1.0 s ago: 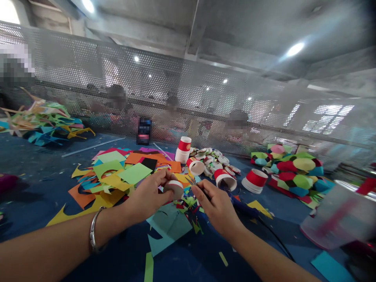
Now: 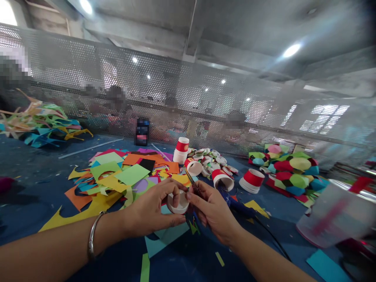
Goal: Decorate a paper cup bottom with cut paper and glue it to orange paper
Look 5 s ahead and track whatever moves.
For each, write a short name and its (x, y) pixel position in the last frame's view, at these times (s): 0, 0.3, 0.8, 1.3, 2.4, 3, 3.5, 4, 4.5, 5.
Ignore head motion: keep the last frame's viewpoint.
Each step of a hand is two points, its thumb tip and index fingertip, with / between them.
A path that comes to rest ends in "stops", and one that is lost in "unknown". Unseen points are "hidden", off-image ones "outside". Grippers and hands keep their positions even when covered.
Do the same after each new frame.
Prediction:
white paper cup bottom: (178, 201) (176, 196) (177, 197) (172, 183) (173, 184) (171, 184) (172, 184) (173, 185) (168, 188) (170, 217)
small dark thread snips: (192, 183) (193, 184) (196, 182) (189, 186) (181, 199) (183, 199) (185, 199) (184, 198) (185, 196) (185, 203)
left hand: (184, 218)/(175, 205) (184, 209)/(181, 189) (184, 213)/(187, 188) (178, 196)/(181, 175) (176, 197)/(180, 175) (172, 196)/(179, 175) (174, 197)/(181, 176) (175, 197)/(181, 177) (171, 190)/(175, 190) (178, 217)/(177, 221)
right hand: (186, 191)/(191, 197) (187, 188)/(190, 195) (187, 189)/(192, 191) (190, 186)/(190, 200) (182, 196)/(193, 211) (185, 194)/(196, 210) (184, 193)/(197, 210) (184, 194)/(198, 211) (183, 196)/(193, 207) (179, 206)/(181, 210)

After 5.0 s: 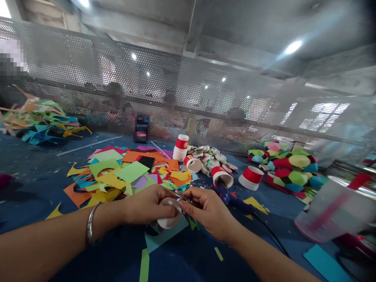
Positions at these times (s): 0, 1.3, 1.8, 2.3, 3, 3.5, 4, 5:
white paper cup bottom: (169, 213) (173, 194) (174, 198) (174, 199) (171, 197) (168, 182) (165, 181) (169, 185)
small dark thread snips: (184, 199) (193, 196) (191, 200) (191, 201) (189, 183) (190, 189) (186, 195) (185, 196)
left hand: (178, 213)/(177, 217) (179, 197)/(181, 199) (182, 202)/(174, 209) (181, 204)/(176, 210) (180, 197)/(177, 200) (169, 186)/(164, 184) (168, 184)/(161, 187) (170, 189)/(164, 191)
right hand: (178, 203)/(181, 206) (186, 201)/(187, 200) (183, 206)/(188, 206) (183, 205)/(191, 210) (190, 186)/(196, 199) (187, 188)/(194, 204) (186, 188)/(191, 208) (184, 191)/(194, 211)

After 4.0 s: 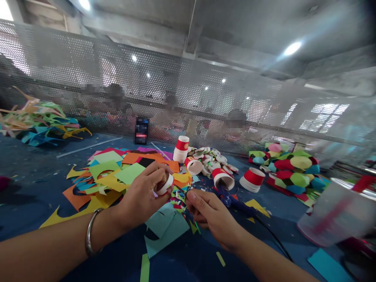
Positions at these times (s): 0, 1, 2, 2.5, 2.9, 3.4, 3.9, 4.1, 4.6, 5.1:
white paper cup bottom: (165, 184) (170, 188) (174, 210) (176, 202) (174, 192) (176, 199) stops
small dark thread snips: (187, 198) (186, 200) (192, 196) (192, 188) (191, 191) (193, 194) (190, 194) (189, 194) (187, 193) (187, 192)
left hand: (169, 187)/(161, 191) (170, 193)/(165, 194) (183, 216)/(181, 212) (186, 202)/(182, 204) (180, 191)/(180, 195) (183, 199)/(184, 202) (184, 199)/(184, 204) (183, 199)/(180, 205) (184, 200)/(178, 205) (184, 201)/(181, 204)
right hand: (187, 191)/(192, 212) (185, 195)/(196, 215) (183, 198)/(188, 205) (189, 190)/(194, 201) (189, 195)/(193, 205) (188, 199)/(195, 208) (186, 197)/(196, 209) stops

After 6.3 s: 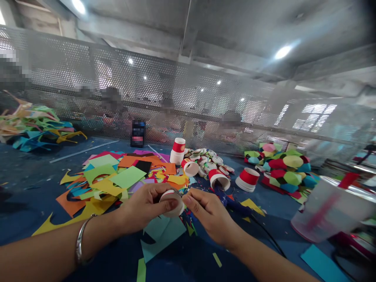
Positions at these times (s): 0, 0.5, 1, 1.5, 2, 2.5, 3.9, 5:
white paper cup bottom: (172, 203) (169, 199) (175, 197) (179, 214) (177, 208) (169, 193) stops
small dark thread snips: (186, 195) (190, 185) (191, 196) (189, 194) (190, 191) (183, 191) (176, 202) (180, 198)
left hand: (180, 204)/(175, 210) (179, 199)/(174, 194) (183, 207)/(176, 191) (181, 199)/(180, 200) (176, 204)/(184, 190) (172, 207)/(177, 183) (170, 200)/(178, 180) (171, 201)/(179, 181)
right hand: (184, 197)/(194, 212) (188, 186)/(196, 202) (180, 198)/(180, 200) (180, 202)/(184, 205) (183, 198)/(183, 200) (186, 192)/(186, 204) (178, 201)/(190, 218) (181, 196)/(192, 213)

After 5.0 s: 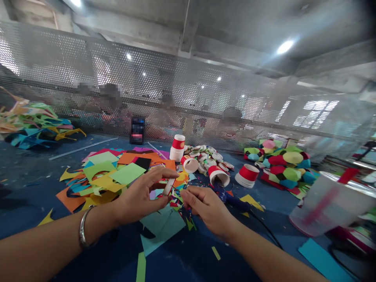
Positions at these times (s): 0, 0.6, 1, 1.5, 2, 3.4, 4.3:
white paper cup bottom: (168, 187) (170, 211) (167, 216) (167, 223) (169, 195) (169, 202) (172, 221)
small dark thread snips: (180, 193) (183, 196) (180, 197) (186, 198) (184, 189) (188, 197) (182, 184)
left hand: (170, 196)/(179, 177) (181, 204)/(177, 215) (179, 211)/(173, 220) (182, 218)/(174, 229) (176, 190)/(175, 200) (178, 200)/(164, 207) (178, 215)/(179, 201)
right hand: (181, 191)/(191, 208) (176, 204)/(184, 205) (175, 206)/(184, 213) (181, 212)/(185, 216) (185, 191)/(186, 203) (181, 199)/(194, 209) (183, 186)/(191, 199)

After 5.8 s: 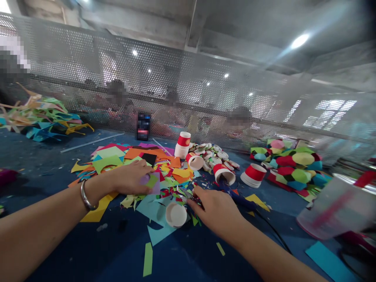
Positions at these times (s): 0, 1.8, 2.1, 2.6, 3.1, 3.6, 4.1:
small dark thread snips: (193, 199) (194, 201) (194, 201) (194, 201) (194, 201) (195, 201) (196, 186)
light green paper square: (134, 162) (134, 162) (134, 162) (145, 164) (138, 161) (136, 145) (164, 159)
left hand: (152, 191)/(155, 173) (116, 185)/(128, 175) (123, 188)/(129, 179) (144, 173)/(143, 160) (134, 165)/(131, 163) (131, 144)/(129, 145) (162, 161)/(159, 162)
right hand: (190, 199)/(196, 199) (191, 201)/(197, 200) (191, 200)/(197, 199) (191, 202)/(196, 199) (191, 202)/(197, 200) (191, 203)/(196, 199) (194, 190)/(199, 196)

